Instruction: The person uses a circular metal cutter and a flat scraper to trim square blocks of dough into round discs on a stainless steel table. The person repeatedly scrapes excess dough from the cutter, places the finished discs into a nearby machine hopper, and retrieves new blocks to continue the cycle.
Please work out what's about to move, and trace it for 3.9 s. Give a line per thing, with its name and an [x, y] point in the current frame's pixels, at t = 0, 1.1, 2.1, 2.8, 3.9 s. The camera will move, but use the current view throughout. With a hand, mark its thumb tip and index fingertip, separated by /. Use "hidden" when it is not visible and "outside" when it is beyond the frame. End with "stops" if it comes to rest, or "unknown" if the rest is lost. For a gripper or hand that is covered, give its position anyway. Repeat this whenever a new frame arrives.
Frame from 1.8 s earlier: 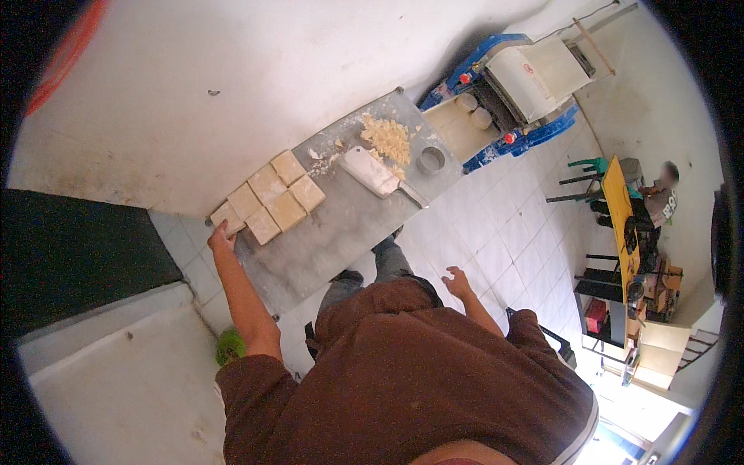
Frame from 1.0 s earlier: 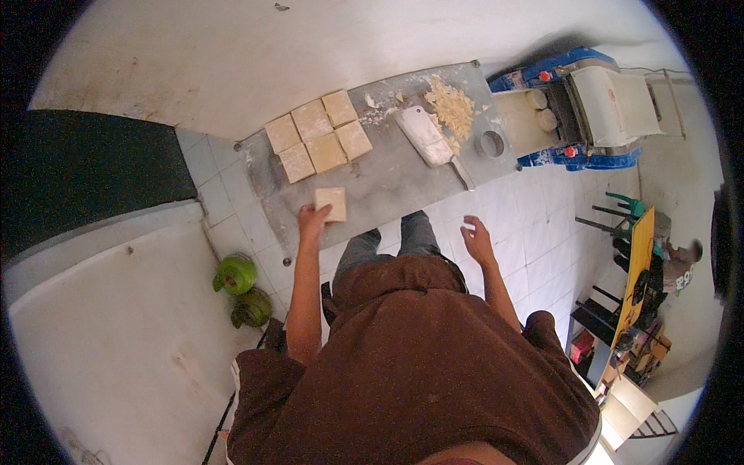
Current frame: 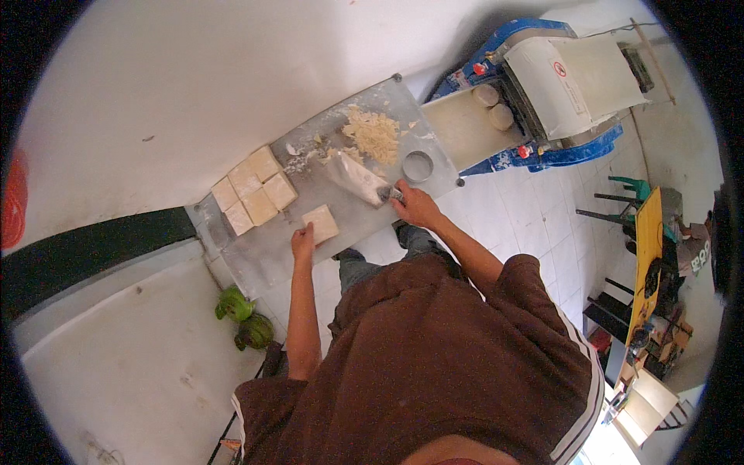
square dough block: [321, 224] [338, 211] [355, 197] [351, 188] [345, 191]
steel cleaver: [359, 179] [334, 171] [363, 183] [357, 172] [348, 175]
left hand: [309, 221]/[311, 229] [331, 217]/[318, 220] [349, 204]/[335, 193] [362, 199]/[344, 162] [356, 201]/[337, 165]
right hand: [393, 200]/[399, 189] [366, 188]/[370, 178] [389, 218]/[386, 204] [379, 212]/[381, 201] [373, 215]/[373, 201]

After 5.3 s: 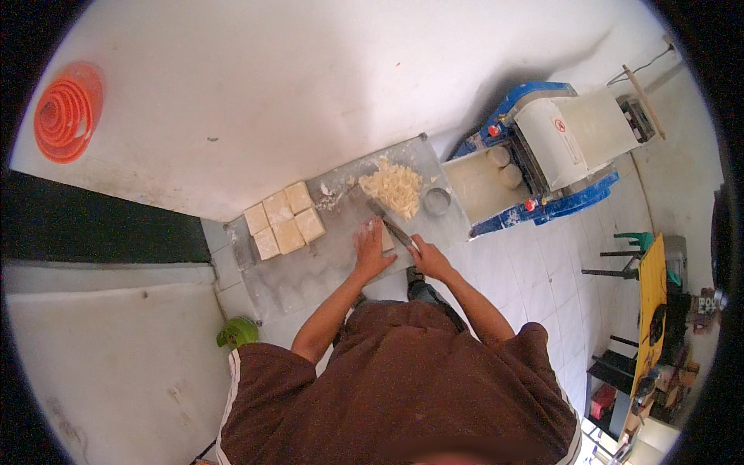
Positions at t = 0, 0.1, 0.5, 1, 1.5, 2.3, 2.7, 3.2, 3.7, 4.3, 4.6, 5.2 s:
steel cleaver: [389, 221] [385, 213] [386, 208] [402, 195] [455, 195] [484, 211] [397, 222] [406, 219] [402, 214] stops
round metal ring cutter: [437, 201] [437, 201] [437, 201] [437, 201] [437, 201] [420, 208] [378, 238] [381, 239] stops
left hand: [393, 255]/[376, 219] [392, 255]/[382, 218] [385, 252]/[379, 222] [379, 254]/[380, 232] [383, 255]/[379, 218] [417, 224]/[416, 216] [383, 258]/[381, 254] [386, 265]/[351, 247] [382, 267]/[361, 245] [376, 265]/[360, 245] stops
right hand: [410, 249]/[412, 238] [411, 239]/[414, 228] [412, 231]/[413, 220] [433, 227]/[434, 217] [469, 231]/[472, 223] [487, 247]/[486, 245] [427, 243]/[427, 236] [432, 249]/[432, 242] [422, 264]/[425, 252] stops

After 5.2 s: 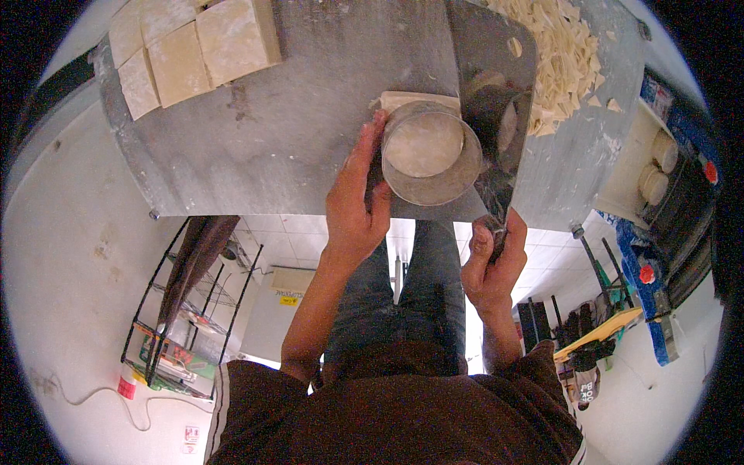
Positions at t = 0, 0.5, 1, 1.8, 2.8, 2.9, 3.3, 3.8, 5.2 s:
steel cleaver: [495, 91] [489, 90] [479, 123] [520, 109] [479, 117] [477, 146] [429, 132] [428, 125] [397, 82]
round metal ring cutter: [430, 153] [427, 154] [422, 152] [401, 153] [430, 152] [430, 152] [427, 155] [419, 155] [426, 150]
left hand: [381, 175]/[364, 120] [390, 178]/[353, 122] [449, 216]/[343, 122] [380, 179]/[330, 125] [412, 203]/[331, 113] [434, 197]/[367, 104] [451, 183]/[395, 101] [444, 181]/[381, 104] [456, 175]/[393, 97]
right hand: [479, 227]/[497, 202] [481, 227]/[496, 203] [499, 235]/[508, 201] [520, 214]/[523, 197] [503, 229]/[515, 195] [498, 236]/[509, 197] [496, 244]/[505, 202] [495, 242]/[504, 196] [473, 197]/[472, 163]

